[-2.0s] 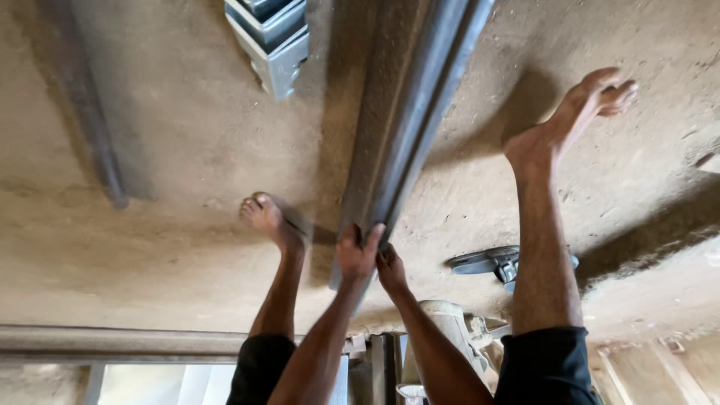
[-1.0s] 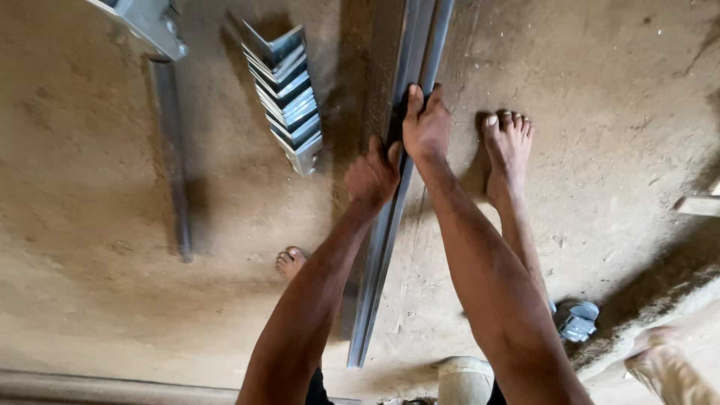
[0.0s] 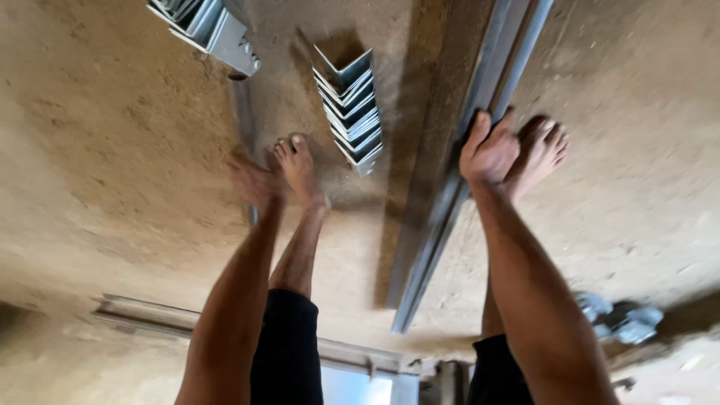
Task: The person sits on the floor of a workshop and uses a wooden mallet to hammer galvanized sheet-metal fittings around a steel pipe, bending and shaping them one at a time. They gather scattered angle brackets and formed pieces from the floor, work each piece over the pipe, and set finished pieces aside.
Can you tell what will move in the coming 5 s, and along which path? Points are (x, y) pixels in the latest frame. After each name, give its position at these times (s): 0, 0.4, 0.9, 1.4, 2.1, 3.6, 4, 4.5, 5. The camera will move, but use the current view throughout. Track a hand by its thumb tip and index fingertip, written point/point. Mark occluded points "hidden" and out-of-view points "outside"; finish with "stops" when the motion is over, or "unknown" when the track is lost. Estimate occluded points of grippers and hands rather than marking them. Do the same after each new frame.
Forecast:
long steel rail: (459, 152) (419, 175) (428, 55) stops
steel pipe: (244, 146) (254, 157) (270, 132) (502, 17) (506, 18) outside outside outside outside
stack of bent sheet-metal fittings: (350, 110) (350, 110) (350, 110) (350, 110) (350, 110) (350, 110) (350, 110) (350, 110) (338, 101)
left hand: (275, 149)/(243, 144) (266, 161)/(246, 144) (277, 169)/(274, 147) outside unknown
right hand: (484, 111)/(515, 101) (496, 123)/(531, 119) (524, 119)/(527, 120) (432, 136)/(484, 100) (449, 143)/(510, 92) outside outside outside (331, 96)/(329, 59)

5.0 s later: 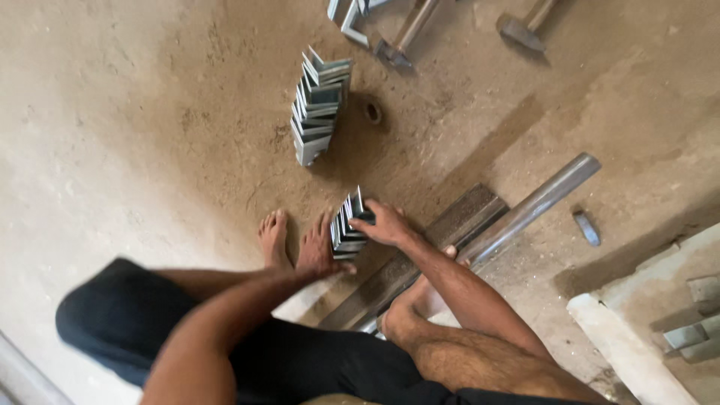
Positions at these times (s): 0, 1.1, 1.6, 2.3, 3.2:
stack of bent sheet-metal fittings: (350, 227) (481, 64) (487, 60) (492, 59) (524, 29)
left hand: (355, 271)/(329, 208) (478, 122)/(468, 36) (449, 129)/(447, 63) (453, 119)/(458, 58) (512, 91)/(501, 10)
right hand: (346, 221)/(357, 200) outside/(507, 15) (530, 16)/outside (601, 0)/outside outside

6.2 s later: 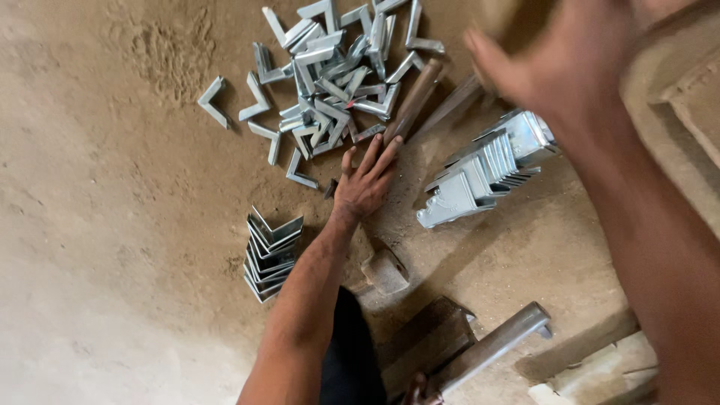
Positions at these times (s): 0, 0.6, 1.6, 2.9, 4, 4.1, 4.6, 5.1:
steel pipe: (481, 354) (481, 354) (481, 354) (481, 354) (476, 352) (464, 369) (461, 376) (478, 333)
long-handled small hammer: (396, 124) (397, 119) (364, 77) (368, 90) stops
pile of small angle brackets: (326, 84) (326, 84) (292, 71) (304, 67) stops
wooden mallet: hidden outside (486, 396) (497, 353) (515, 398) (515, 398) (515, 398) (500, 362)
left hand: (384, 173)/(393, 160) (386, 160)/(399, 146) (349, 138)/(361, 107) (372, 242)/(391, 222) (513, 315)/(508, 313) (513, 315)/(510, 316) (522, 313)/(526, 321) (498, 321)/(502, 311)

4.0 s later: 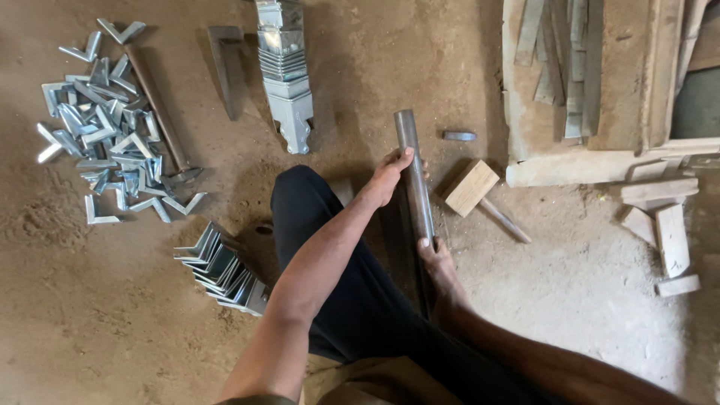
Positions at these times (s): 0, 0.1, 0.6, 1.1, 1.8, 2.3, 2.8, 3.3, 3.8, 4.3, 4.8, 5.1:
steel pipe: (416, 191) (420, 209) (420, 214) (410, 182) (410, 171) stops
wooden mallet: (474, 190) (474, 190) (474, 190) (469, 192) (467, 186) (467, 186) (470, 189) (496, 165) (503, 128) (460, 115) (519, 97) (488, 97)
small steel chisel: (459, 136) (459, 136) (459, 136) (459, 136) (439, 149) (217, 143) (236, 179) stops
galvanized sheet-metal fitting: hidden hidden hidden hidden hidden hidden (292, 114) (385, 160) (399, 164) (393, 170) (390, 166) (389, 161)
left hand: (414, 146)/(422, 152) (411, 145)/(422, 151) (407, 134)/(426, 139) (414, 160)/(416, 155) (409, 147)/(384, 122) (234, 137)/(225, 137) (311, 112)/(247, 94) (391, 139)/(359, 118) (361, 103)/(382, 137) (359, 101)/(371, 135) (360, 101)/(378, 131) (363, 95)/(400, 121)
right hand: (424, 244)/(423, 246) (430, 227)/(433, 235) (497, 149)/(526, 128) (472, 194)/(474, 175) (442, 150)/(446, 147) (470, 207)/(482, 198) (481, 224)/(498, 217) (488, 231)/(487, 231) (484, 206)/(491, 212) (469, 191)/(462, 193) (475, 186)/(465, 196) (464, 189)/(455, 202)

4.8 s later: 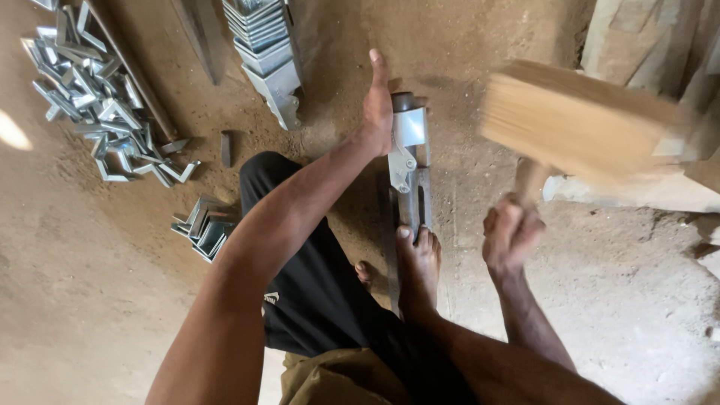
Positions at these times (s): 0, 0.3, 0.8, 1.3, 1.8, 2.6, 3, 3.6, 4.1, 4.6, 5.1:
wooden mallet: (574, 126) (532, 106) (462, 116) (541, 193) (529, 203) (524, 157) (579, 176) (553, 208) outside (483, 185) (533, 223)
galvanized sheet-metal fitting: (405, 141) (403, 137) (403, 129) (399, 79) (420, 113) (412, 124) (410, 124) (412, 118) (416, 112) (416, 114) (417, 118)
left hand: (369, 57)/(402, 86) (375, 49)/(430, 79) (375, 44)/(446, 73) (403, 136)/(437, 109) (379, 86)/(380, 90) (377, 91)/(414, 106) (383, 85)/(428, 112) (372, 86)/(431, 99) (376, 82)/(403, 101) (382, 78)/(423, 93) (389, 80)/(430, 100)
right hand: (498, 198)/(485, 202) (485, 194)/(474, 203) (484, 186)/(477, 192) (496, 241)/(494, 254) (508, 249)/(499, 249) (502, 231)/(492, 242) (506, 229)/(482, 229) (508, 259)/(501, 263) (507, 295)/(491, 274) (476, 241)/(475, 252) (536, 234)/(546, 235)

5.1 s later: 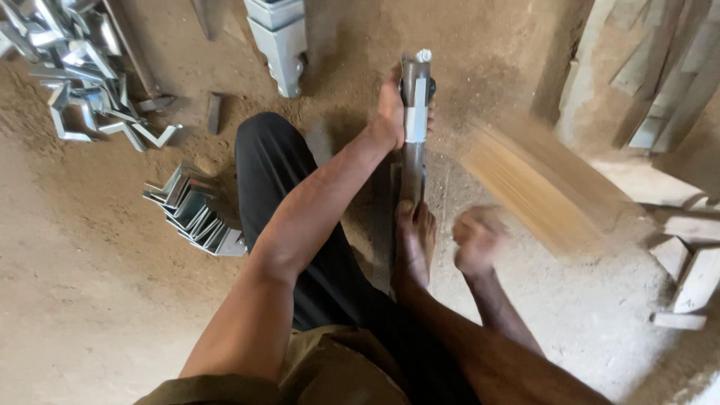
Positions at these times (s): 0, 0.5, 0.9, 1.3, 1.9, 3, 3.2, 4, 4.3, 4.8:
wooden mallet: (546, 189) (499, 128) (487, 173) (477, 165) (634, 235) (582, 124) (481, 88) (520, 167) (516, 159) (527, 230)
galvanized sheet-metal fitting: hidden hidden hidden (269, 47) (409, 132) (399, 117) (403, 113) (417, 98) (418, 104) (413, 105)
left hand: (392, 60)/(431, 84) (388, 50)/(431, 74) outside (281, 51)/(211, 1) (383, 49)/(396, 83) (380, 21)/(431, 57) (387, 19)/(447, 56) (419, 145)/(432, 98) (385, 61)/(378, 61) (369, 64)/(384, 86)
right hand: (526, 215)/(533, 218) (465, 208)/(461, 217) (462, 235)/(466, 249) (458, 238)/(467, 244) (545, 253)/(522, 236) (497, 178)/(473, 187) (486, 174)/(466, 188) (503, 221)/(481, 242) (496, 219)/(476, 237) (495, 229)/(482, 242)

